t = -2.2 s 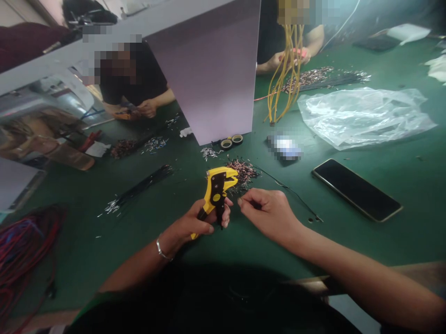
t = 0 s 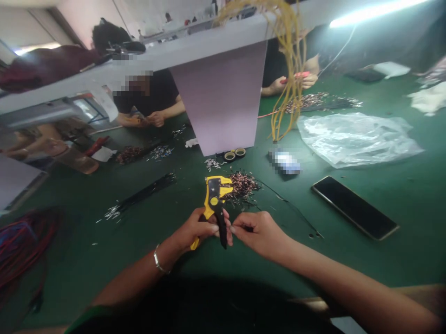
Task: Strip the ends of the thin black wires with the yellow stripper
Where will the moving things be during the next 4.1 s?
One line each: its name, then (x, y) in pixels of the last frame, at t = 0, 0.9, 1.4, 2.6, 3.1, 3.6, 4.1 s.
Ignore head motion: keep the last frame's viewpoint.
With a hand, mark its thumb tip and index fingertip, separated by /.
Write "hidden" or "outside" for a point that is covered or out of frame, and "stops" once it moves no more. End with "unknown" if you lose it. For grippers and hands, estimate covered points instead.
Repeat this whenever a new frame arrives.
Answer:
yellow and black wire stripper: (215, 201) (199, 191) (205, 190) (213, 205) (213, 201) (213, 206) (214, 209)
short thin black wire: (232, 227) (237, 217) (258, 189) (251, 204) (266, 191) (258, 196) (251, 200)
left hand: (219, 233)/(228, 219) (199, 224)/(216, 204) (197, 233)/(223, 194) (210, 251)/(231, 213) (207, 245)/(230, 212) (202, 252)/(232, 221) (202, 255)/(233, 225)
right hand: (235, 229)/(235, 241) (238, 217)/(237, 223) (261, 188)/(258, 195) (254, 206)/(251, 215) (269, 192)/(266, 201) (260, 197)/(261, 202) (258, 199)/(258, 204)

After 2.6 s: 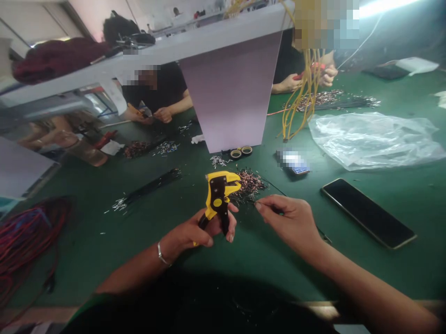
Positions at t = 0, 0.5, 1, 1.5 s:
short thin black wire: (256, 203) (273, 190) (264, 195) (257, 199)
left hand: (213, 248)/(235, 210) (211, 242)/(234, 210) (205, 248)/(236, 219) (205, 251)/(238, 223)
right hand: (260, 204)/(256, 214) (276, 192)/(273, 200) (267, 196)/(267, 202) (264, 198)/(264, 203)

